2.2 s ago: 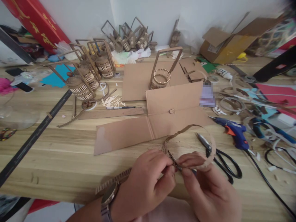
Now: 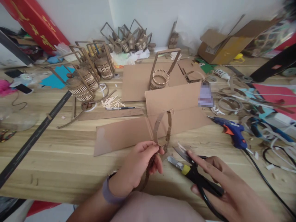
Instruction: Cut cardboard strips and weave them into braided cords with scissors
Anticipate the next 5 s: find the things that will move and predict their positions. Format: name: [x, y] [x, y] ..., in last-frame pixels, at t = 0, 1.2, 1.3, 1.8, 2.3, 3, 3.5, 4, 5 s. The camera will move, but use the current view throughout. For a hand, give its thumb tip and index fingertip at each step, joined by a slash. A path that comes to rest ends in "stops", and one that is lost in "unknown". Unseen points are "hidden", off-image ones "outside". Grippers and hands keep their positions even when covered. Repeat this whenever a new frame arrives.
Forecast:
long corrugated cardboard strip: [146, 178] [123, 163] [121, 162] [120, 165] [118, 169] [116, 173] [117, 170] [163, 154] [112, 178]
thin brown paper liner strip: [165, 113] [180, 122] [182, 116] [189, 117] [202, 128] [201, 126] [213, 138] [213, 142] [195, 138]
black scissors: [197, 176] [189, 174] [188, 175] [201, 183] [212, 174] [226, 163] stops
left hand: [162, 146]/[162, 154] [162, 147]/[162, 160] [163, 150]/[162, 163] [167, 155]/[165, 170] [167, 158]/[168, 168] [174, 166]/[178, 175] [178, 168]/[178, 166] [166, 156]/[168, 168] [168, 160]/[172, 162]
right hand: [194, 180]/[187, 151] [193, 177]/[179, 155] [192, 180]/[177, 157] [200, 192]/[182, 172] unknown

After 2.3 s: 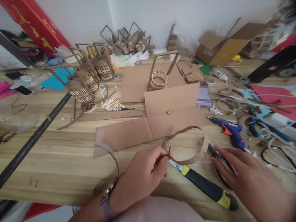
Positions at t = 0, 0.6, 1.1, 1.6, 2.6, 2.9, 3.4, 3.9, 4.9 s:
long corrugated cardboard strip: [117, 170] [116, 174] [116, 171] [162, 154] [111, 179] [110, 173] [106, 166] [103, 167] [161, 157]
thin brown paper liner strip: [199, 128] [198, 127] [209, 138] [211, 142] [192, 139] stops
black scissors: [210, 174] [224, 162] stops
left hand: [166, 158]/[167, 169] [173, 166]/[177, 175] [176, 168]/[176, 166] [165, 156]/[166, 169] [167, 160]/[170, 162] [168, 161]/[175, 159] [163, 158]/[170, 158] [156, 160]/[163, 162] [161, 160]/[157, 157]

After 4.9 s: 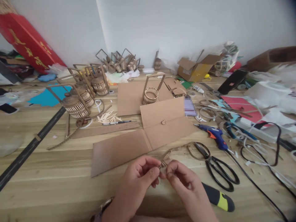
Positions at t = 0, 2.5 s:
black scissors: [216, 165] [209, 160]
left hand: [164, 167]/[159, 166] [83, 132]/[85, 133]
right hand: [166, 172]/[167, 180] [202, 151]/[200, 150]

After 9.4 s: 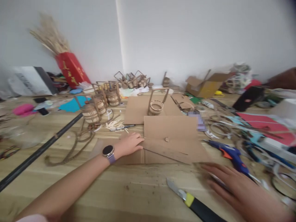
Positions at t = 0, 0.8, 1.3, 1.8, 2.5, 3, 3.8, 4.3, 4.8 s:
black scissors: [222, 184] [280, 203] stops
black and yellow utility knife: [197, 207] [197, 207] [197, 207] [197, 207] [199, 221] [163, 221] [166, 218] stops
flat straight cardboard strip: [160, 157] [173, 155] [164, 155] [160, 159] [174, 156] [175, 154] [171, 154] [170, 154] [170, 156]
black pen: [126, 127] [126, 127] [126, 127] [125, 123] outside outside [210, 167] [212, 168] [214, 167]
left hand: [142, 148]/[143, 142] [159, 150]/[161, 149] [158, 151]/[161, 150] [165, 157]/[166, 149] [159, 151]/[162, 150] [159, 151]/[162, 150] [162, 156]/[160, 150] [153, 158]/[158, 155] [151, 157]/[158, 157]
right hand: [206, 178]/[198, 166] [201, 154]/[200, 148] [144, 139]/[143, 132] [124, 129]/[125, 124] outside outside [199, 158]/[199, 159] [206, 162]/[202, 162] [211, 163]/[207, 163]

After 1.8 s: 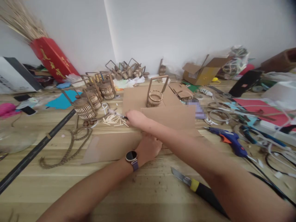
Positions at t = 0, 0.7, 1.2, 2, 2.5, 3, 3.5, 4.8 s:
black and yellow utility knife: [203, 192] [204, 204] [172, 208] [175, 206] stops
flat straight cardboard strip: [163, 150] [176, 145] [177, 144] [174, 144] [172, 144] [172, 146] stops
black pen: [124, 117] outside outside [210, 153] [213, 153] [215, 152] [213, 151] [215, 151]
left hand: [167, 147]/[168, 139] [161, 142]/[164, 141] [161, 142]/[164, 140] [164, 147]/[162, 141] [156, 149]/[160, 146] [153, 149]/[160, 148] [153, 151]/[159, 149] [154, 152]/[159, 152]
right hand: [123, 123]/[124, 118] [214, 216]/[212, 215] outside/[177, 213] [201, 146]/[200, 147] [207, 149]/[204, 149] [211, 149]/[208, 150] [209, 148]/[207, 149] [208, 147]/[208, 148]

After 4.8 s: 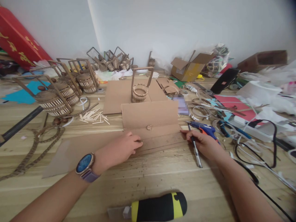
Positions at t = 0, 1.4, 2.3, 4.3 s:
left hand: [135, 150]/[141, 150] [125, 153]/[137, 145] [133, 148]/[134, 150] [142, 143]/[173, 133]
right hand: [189, 141]/[189, 142] [189, 142]/[187, 141] [188, 141]/[185, 141] [185, 140]/[184, 137]

